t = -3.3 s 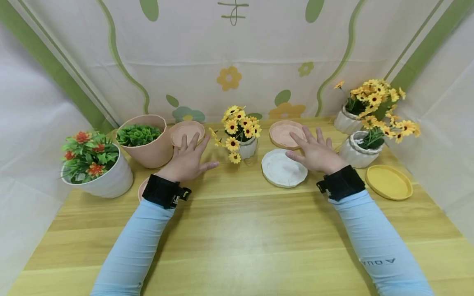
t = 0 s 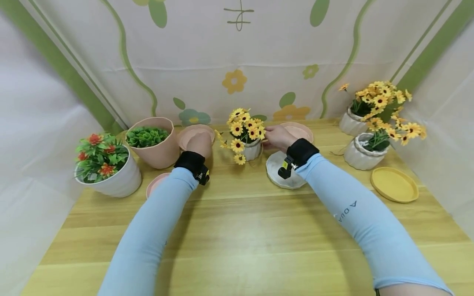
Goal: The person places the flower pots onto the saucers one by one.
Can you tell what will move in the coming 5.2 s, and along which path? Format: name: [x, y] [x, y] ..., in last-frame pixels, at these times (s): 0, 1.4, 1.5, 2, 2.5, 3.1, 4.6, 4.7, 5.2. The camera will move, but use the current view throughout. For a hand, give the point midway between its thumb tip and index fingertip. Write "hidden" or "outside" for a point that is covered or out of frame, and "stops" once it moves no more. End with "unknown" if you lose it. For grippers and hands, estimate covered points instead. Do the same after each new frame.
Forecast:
peach saucer: [196, 136] [206, 148] stops
left hand: [197, 133] [219, 159] [218, 160] [217, 160] [216, 155] [212, 155] [144, 138] [142, 142] [134, 146]

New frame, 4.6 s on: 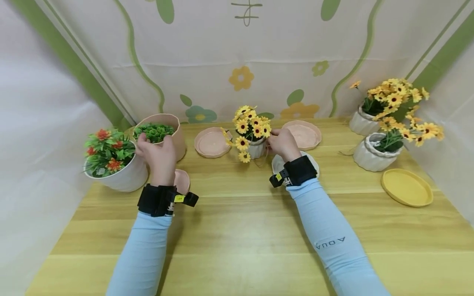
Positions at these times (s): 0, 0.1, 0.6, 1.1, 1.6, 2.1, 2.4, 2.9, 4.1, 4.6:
peach pot with green plant: [161, 138] [161, 138] [161, 139] [161, 137] [166, 134] [168, 132] [167, 132] [168, 132] [170, 127] [179, 119]
left hand: [150, 134] [148, 138] [141, 142] [138, 141] [144, 129] [147, 131] [146, 132] [153, 137] [153, 129] [162, 121]

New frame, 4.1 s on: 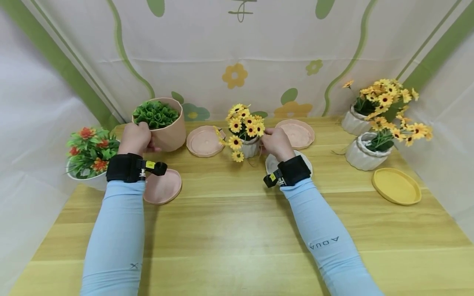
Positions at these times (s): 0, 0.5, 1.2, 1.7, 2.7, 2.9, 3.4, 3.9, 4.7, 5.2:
peach pot with green plant: [161, 125] [170, 117] [186, 121] [183, 114] [190, 118] [190, 119] [193, 121] [197, 123] [200, 126] [201, 126]
left hand: [143, 127] [152, 119] [165, 122] [162, 116] [170, 116] [171, 118] [176, 120] [179, 122] [182, 123] [183, 124]

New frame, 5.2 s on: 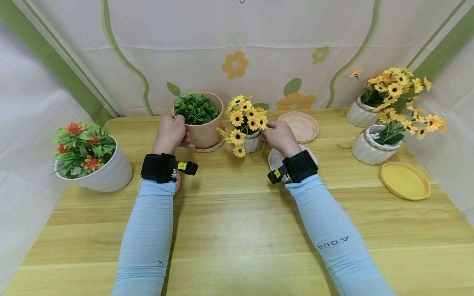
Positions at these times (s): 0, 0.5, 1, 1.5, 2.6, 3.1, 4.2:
left hand: [180, 118] [181, 118] [180, 119] [181, 119] [182, 121] [181, 120] [169, 104]

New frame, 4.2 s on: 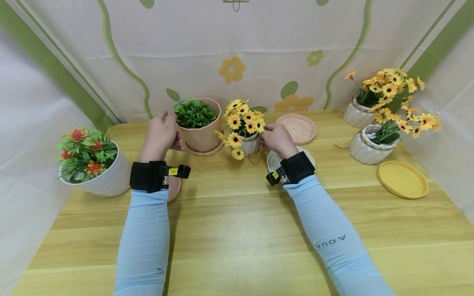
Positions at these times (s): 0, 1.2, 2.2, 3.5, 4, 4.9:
pink saucer: [173, 188] [173, 188] [170, 185] [165, 145] [163, 143] [167, 146]
left hand: [168, 109] [162, 162] [154, 178] [148, 152] [147, 150] [150, 154]

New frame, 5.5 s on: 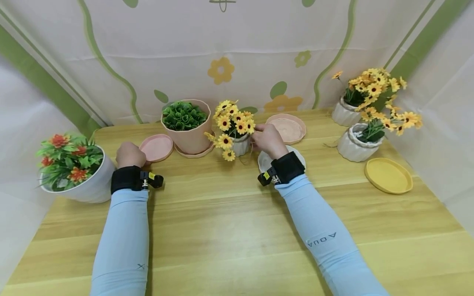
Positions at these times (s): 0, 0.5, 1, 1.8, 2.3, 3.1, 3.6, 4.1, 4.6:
left hand: [139, 157] [139, 155] [136, 149] [163, 126] [215, 143] [225, 137] [225, 133] [239, 133] [239, 130]
right hand: [248, 129] [249, 129] [248, 129] [249, 129] [258, 125] [263, 124] [257, 127] [256, 128] [264, 122]

